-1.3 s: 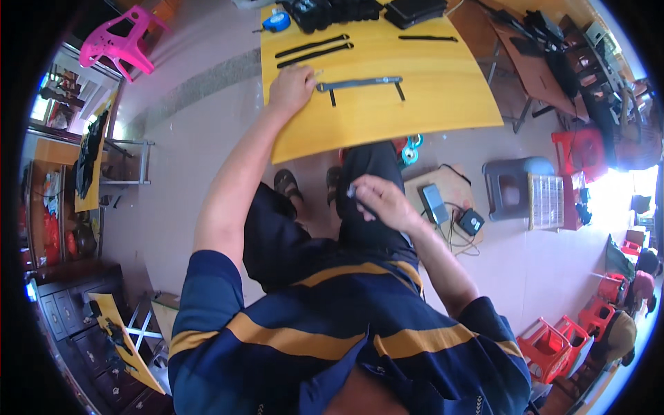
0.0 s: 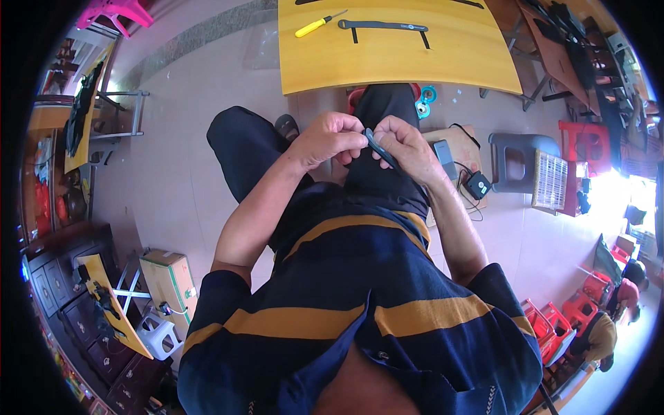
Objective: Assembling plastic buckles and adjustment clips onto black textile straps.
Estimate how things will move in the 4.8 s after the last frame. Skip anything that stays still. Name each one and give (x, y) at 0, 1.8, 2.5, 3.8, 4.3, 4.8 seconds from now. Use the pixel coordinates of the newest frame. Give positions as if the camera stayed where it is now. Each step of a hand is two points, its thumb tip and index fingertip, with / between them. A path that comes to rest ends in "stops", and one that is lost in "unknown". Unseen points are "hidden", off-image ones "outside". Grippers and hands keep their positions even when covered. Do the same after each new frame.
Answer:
black strap with gray logo side: (380, 150) (351, 168) (355, 173) (359, 175) (366, 167) (367, 165)
left hand: (364, 139)/(363, 146) (352, 170)/(351, 174) (356, 174)/(356, 179) (358, 177)/(357, 182) (363, 172)/(360, 178) (366, 171)/(361, 176)
right hand: (377, 133)/(376, 139) (360, 169)/(364, 169) (364, 177)/(367, 171) (369, 173)/(367, 172) (373, 164)/(371, 162) (374, 166)/(373, 163)

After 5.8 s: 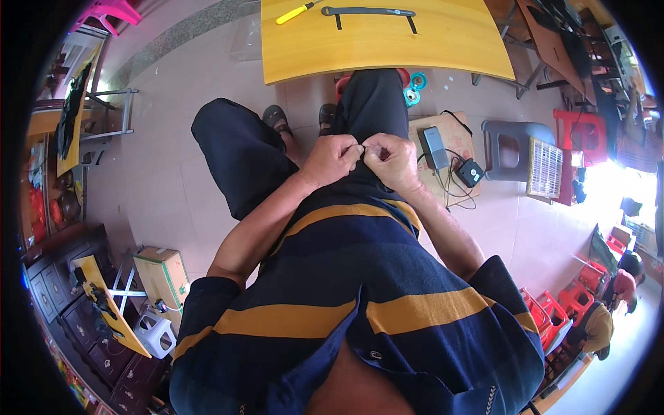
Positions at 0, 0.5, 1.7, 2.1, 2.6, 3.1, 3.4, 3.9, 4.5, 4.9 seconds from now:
black strap with gray logo side: (363, 151) (381, 154) (337, 99) (231, 127) (251, 134) (253, 129) (252, 129) (288, 127) (309, 138) (312, 131)
black textile strap: hidden hidden (484, 66) (480, 28) (448, 8) outside outside stops
left hand: (361, 148)/(355, 159) (366, 140)/(356, 148) (248, 124)/(264, 133) (184, 156)/(196, 163) (199, 154)/(208, 158) (199, 147)/(208, 154) (199, 147)/(208, 151) (256, 125)/(261, 141) (299, 133)/(300, 122) (307, 136)/(308, 121)
right hand: (369, 148)/(368, 145) (370, 152)/(376, 144) (527, 73)/(527, 74) (509, 33)/(507, 33) (477, 22)/(477, 24) (432, 10)/(445, 1) (444, 3)/outside (319, 127)/(308, 104) (318, 155)/(309, 137) (318, 147)/(312, 134)

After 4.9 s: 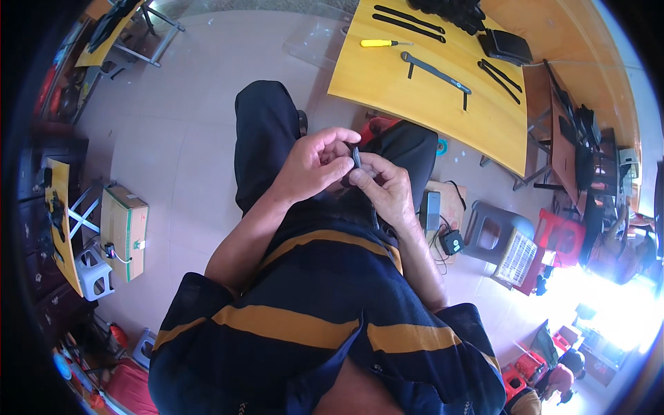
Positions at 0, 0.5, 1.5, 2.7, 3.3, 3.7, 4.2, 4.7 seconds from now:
black strap with gray logo side: (356, 158) (353, 167) (398, 157) (363, 140) (357, 140) stops
left hand: (352, 161)/(357, 147) (343, 168)/(342, 169) (351, 169)/(356, 162) (347, 190)/(343, 187) (349, 191)/(343, 192) (349, 191)/(341, 190) (350, 189)/(342, 189) (358, 185)/(353, 190)
right hand: (353, 173)/(352, 160) (351, 180)/(351, 168) (370, 171)/(361, 163) (358, 182)/(346, 181) (361, 179)/(357, 179) (361, 176)/(356, 180) (364, 174)/(360, 179) (367, 174)/(362, 178)

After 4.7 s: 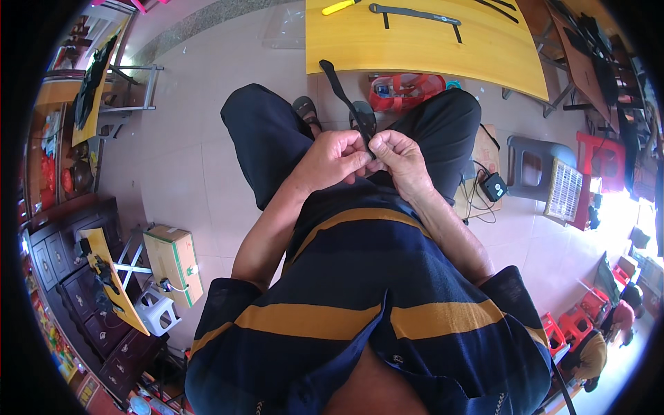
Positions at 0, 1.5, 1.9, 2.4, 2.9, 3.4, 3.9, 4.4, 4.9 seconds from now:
black strap with gray logo side: (349, 105) (351, 102) (351, 101) (351, 96) (341, 88) (337, 83) (327, 86) (364, 118) (490, 64)
black textile strap: hidden hidden hidden hidden hidden hidden hidden (352, 139) (107, 171)
left hand: (369, 155)/(365, 161) (359, 157)/(357, 162) (358, 158)/(355, 161) (359, 153)/(354, 157) (357, 146)/(350, 149) (374, 141)/(358, 148) (369, 134)/(354, 142) (329, 145)/(306, 157) (136, 196)/(145, 204)
right hand: (376, 140)/(372, 146) (365, 145)/(367, 150) (366, 143)/(368, 149) (368, 140)/(368, 144) (367, 147)/(366, 138) (375, 140)/(373, 134) (371, 138)/(371, 133) (426, 112)/(421, 111) (525, 107)/(521, 104)

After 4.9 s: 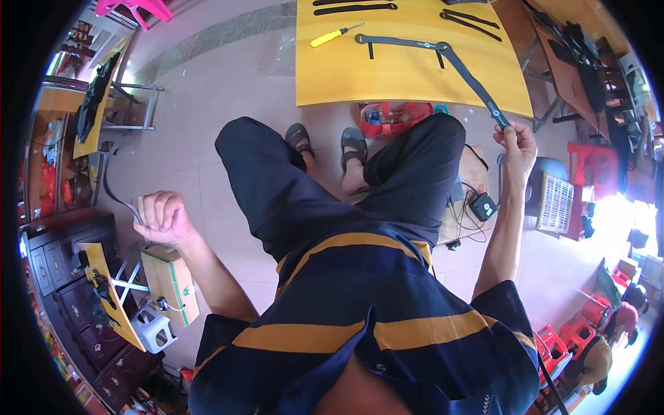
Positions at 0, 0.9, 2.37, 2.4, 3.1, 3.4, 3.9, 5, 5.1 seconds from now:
black strap with gray logo side: (474, 85) (420, 80) (416, 80) (416, 80) (416, 80) (416, 80) (403, 83) (358, 161) (353, 160)
black textile strap: (111, 191) (207, 141) (465, 45) (464, 44) (479, 42) stops
left hand: (138, 216)/(147, 225) (184, 167)/(194, 186) (293, 158)/(291, 172) (293, 158)/(291, 173) (298, 155)/(296, 167) (300, 154)/(298, 167) (314, 155)/(312, 168) (347, 160)/(349, 155) (343, 159)/(346, 155)
right hand: (508, 126)/(505, 123) (463, 105)/(464, 91) (478, 45)/(483, 36) (476, 43)/(483, 32) (469, 47)/(486, 38) (446, 62)/(449, 55) (410, 94)/(413, 83) (362, 170)/(368, 144) (355, 171)/(354, 148)

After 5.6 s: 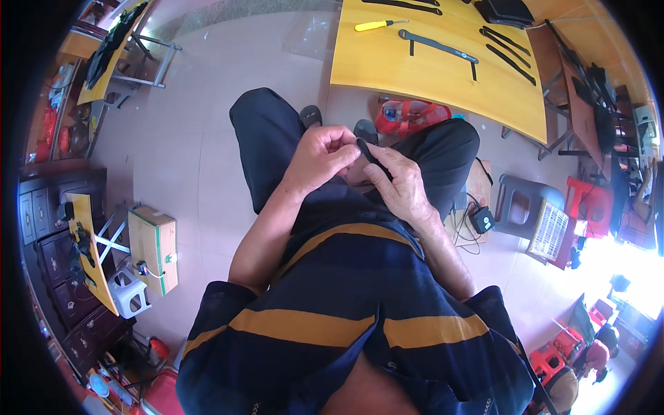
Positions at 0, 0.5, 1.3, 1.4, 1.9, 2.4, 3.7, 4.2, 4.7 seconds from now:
black strap with gray logo side: (373, 159) (376, 162) (377, 157) (376, 156) (374, 155) (380, 179) (376, 159) (369, 156) (361, 154)
left hand: (358, 149)/(357, 152) (360, 155)/(354, 159) (364, 150)/(366, 146) (366, 151)/(367, 145) (366, 151)/(366, 145) (367, 150)/(367, 149) (366, 151)/(362, 157) (363, 156)/(360, 161) (358, 160)/(357, 167)
right hand: (368, 170)/(370, 148) (370, 170)/(369, 148) (371, 165)/(364, 156) (372, 164)/(364, 156) (370, 163)/(363, 158) (379, 157)/(365, 172) (382, 154)/(380, 155) (379, 159)/(377, 154) (372, 167)/(370, 160)

